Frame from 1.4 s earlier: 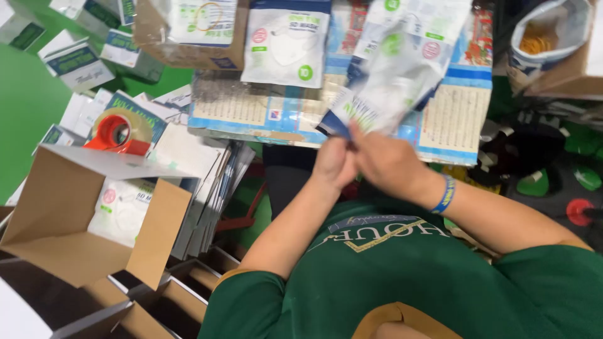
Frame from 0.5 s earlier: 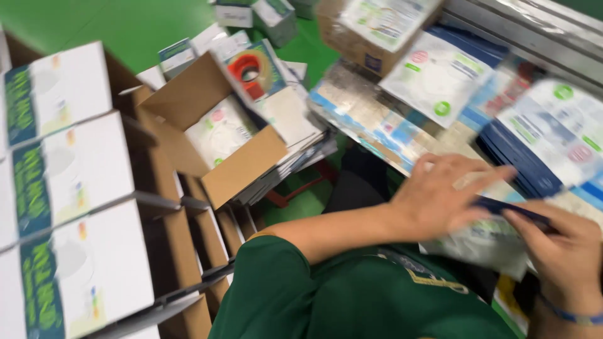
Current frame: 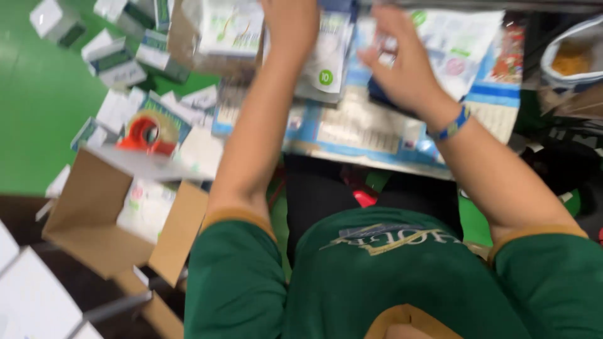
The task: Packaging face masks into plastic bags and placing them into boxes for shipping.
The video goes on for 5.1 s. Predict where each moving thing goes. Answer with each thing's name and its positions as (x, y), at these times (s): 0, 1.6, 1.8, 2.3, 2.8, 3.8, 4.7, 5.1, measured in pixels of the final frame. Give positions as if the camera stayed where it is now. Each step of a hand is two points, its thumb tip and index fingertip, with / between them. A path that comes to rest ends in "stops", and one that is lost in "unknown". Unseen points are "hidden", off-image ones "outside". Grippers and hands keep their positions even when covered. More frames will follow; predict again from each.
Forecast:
stack of white face masks: hidden (358, 115) (341, 115) (393, 101) (385, 155) (413, 159) (388, 112) (374, 117)
white and blue plastic mask bag: (443, 57) (443, 57) (443, 57) (443, 57) (443, 57) (439, 63) (465, 70) (449, 72)
right hand: (370, 50)/(378, 16) outside outside (395, 118)/(426, 71) (387, 150)/(382, 132) (434, 96)/(438, 92) (420, 98)/(417, 74) (397, 118)/(393, 81)

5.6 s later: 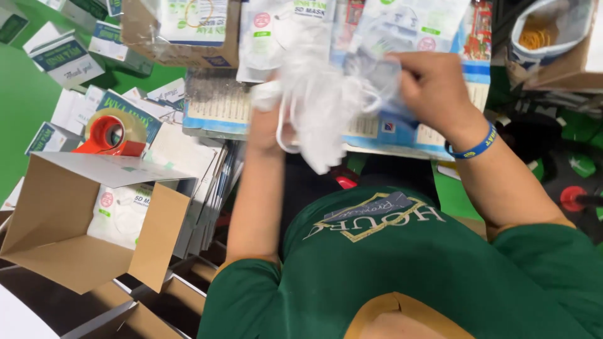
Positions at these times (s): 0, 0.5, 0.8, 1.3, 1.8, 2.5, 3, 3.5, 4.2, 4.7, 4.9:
stack of white face masks: (316, 105) (350, 107) (369, 112) hidden hidden hidden hidden hidden hidden hidden hidden
white and blue plastic mask bag: (400, 61) (417, 76) (388, 99) (380, 168) (308, 36) hidden hidden hidden hidden hidden hidden
stack of filled mask bags: (281, 38) (281, 38) (281, 38) (281, 38) (281, 38) (302, 88) (217, 132) (81, 217) (88, 224) (110, 243) (110, 243)
left hand: (296, 97)/(303, 67) (357, 106)/(361, 98) (357, 136)/(367, 121) (347, 169)/(351, 154) outside (295, 128)/(219, 57) (225, 153)/(192, 128) (52, 213)/(44, 191) (128, 207)/(84, 195) outside outside
right hand: (404, 72)/(392, 59) (365, 113)/(362, 75) (367, 158)/(362, 144) (371, 157)/(367, 148) outside (316, 123)/(308, 50) (262, 175)/(226, 126) (279, 177)/(259, 170) (320, 183)/(302, 166) outside outside

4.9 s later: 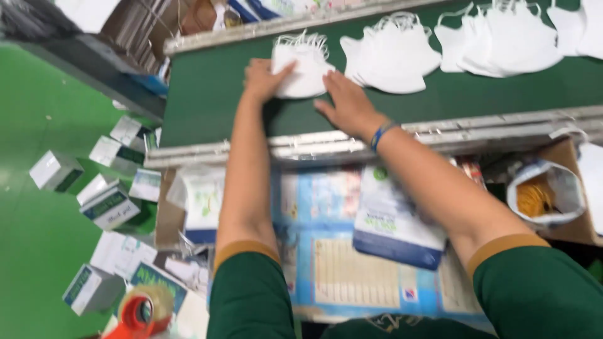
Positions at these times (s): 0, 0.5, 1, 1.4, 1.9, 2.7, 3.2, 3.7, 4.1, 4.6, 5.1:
stack of white face masks: (301, 70) (328, 185) (323, 264) (370, 282) (384, 304) (376, 294) (344, 267) (371, 273) hidden hidden hidden
white and blue plastic mask bag: (400, 217) (400, 217) (400, 217) (400, 217) (400, 217) (394, 218) (389, 241) (379, 229) (414, 338) (383, 261) (298, 173)
left hand: (291, 64)/(269, 66) (321, 205)/(312, 170) (320, 251)/(311, 227) (337, 281)/(335, 272) (378, 297)/(378, 243) (362, 299)/(370, 279) (352, 265)/(353, 260) (328, 283)/(346, 270) outside (335, 327)/(312, 293) (209, 315)/(185, 299)
right hand: (317, 106)/(325, 76) (347, 195)/(344, 182) (327, 256)/(314, 237) (367, 310)/(357, 282) (390, 249)/(390, 243) (387, 236)/(378, 235) (348, 296)/(341, 265) (340, 331)/(322, 291) outside (368, 295)/(381, 292) (295, 196)/(293, 184)

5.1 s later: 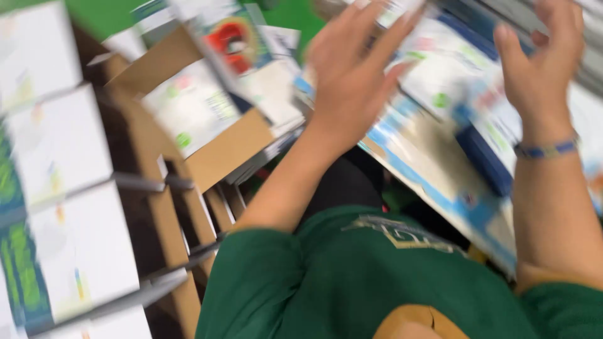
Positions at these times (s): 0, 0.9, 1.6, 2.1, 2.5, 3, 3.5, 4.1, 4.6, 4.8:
white cardboard box with brown inside: (193, 105) (186, 105) (183, 117) (196, 123) (223, 119) (227, 138) (220, 148) (233, 142) (181, 162) (178, 155)
red tape dispenser: (232, 45) (232, 45) (232, 45) (235, 58) (222, 66) (238, 91) (229, 110) (227, 118) (224, 115) (292, 85)
left hand: (409, 62)/(407, 21) (171, 114)/(140, 119) (183, 124)/(111, 114) (173, 134)/(164, 123) (196, 119)/(188, 104) (187, 89)/(206, 93) (177, 109)/(188, 116) (204, 126)/(172, 129) (159, 144)/(148, 126) (158, 143)/(145, 126)
right hand: (514, 29)/(530, 11) (207, 104)/(200, 96) (159, 96)/(178, 83) (235, 78)/(239, 61) (206, 71)/(223, 61) (225, 94)/(242, 85) (219, 117)/(249, 101) (208, 125)/(245, 101) (204, 121)/(236, 91) (305, 77)/(341, 54)

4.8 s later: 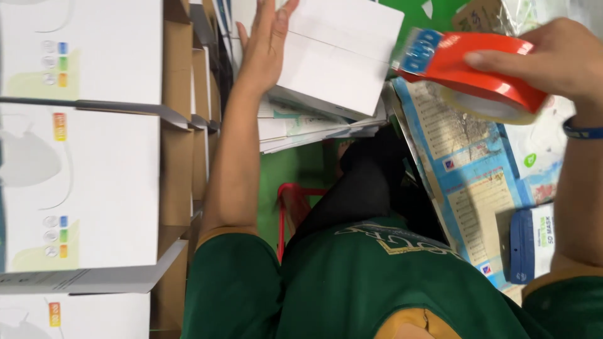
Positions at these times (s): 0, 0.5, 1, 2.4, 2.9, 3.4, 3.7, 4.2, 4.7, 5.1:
white cardboard box with brown inside: (332, 55) (343, 39) (355, 12) hidden hidden hidden hidden hidden hidden hidden
red tape dispenser: (471, 71) (448, 77) outside outside stops
white cardboard box with brown inside: outside outside outside hidden (345, 37) (323, 54) outside outside stops
stack of white face masks: hidden hidden hidden hidden hidden hidden hidden hidden outside (576, 204)
left hand: (282, 15)/outside (301, 45)/outside (307, 49)/outside outside outside (361, 144)/(364, 91) (343, 59)/(327, 52) outside outside (571, 192)/outside
right hand: (480, 71)/(517, 73) (452, 34)/(452, 59) outside (584, 115)/(602, 82) outside outside (478, 99)/(528, 52) outside outside (578, 223)/(596, 209)

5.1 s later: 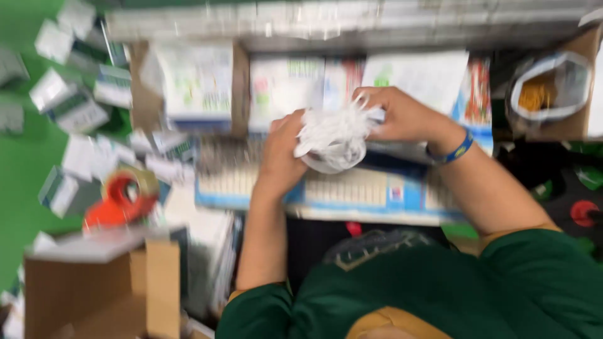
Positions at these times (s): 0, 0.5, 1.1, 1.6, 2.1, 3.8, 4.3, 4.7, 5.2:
stack of white face masks: (334, 137) (312, 179) (374, 229) (387, 224) (363, 214) hidden hidden hidden hidden
white and blue plastic mask bag: (413, 99) (413, 99) (413, 99) (408, 136) (411, 183) (330, 201) (280, 102) (285, 139) (285, 139)
stack of white face masks: hidden hidden hidden hidden hidden hidden hidden outside (338, 49)
left hand: (321, 139)/(311, 106) (299, 192)/(285, 169) (364, 225)/(365, 191) (384, 220)/(382, 187) (356, 204)/(361, 183) (303, 146)/(302, 142) (293, 79)/(282, 60) outside (328, 82)/(278, 11)
right hand: (356, 135)/(345, 116) (317, 192)/(316, 174) (393, 172)/(391, 165) (386, 162)/(381, 155) (395, 196)/(385, 184) (344, 141)/(345, 138) (306, 63)/(322, 47) (369, 142)/(363, 122) (427, 145)/(444, 96)

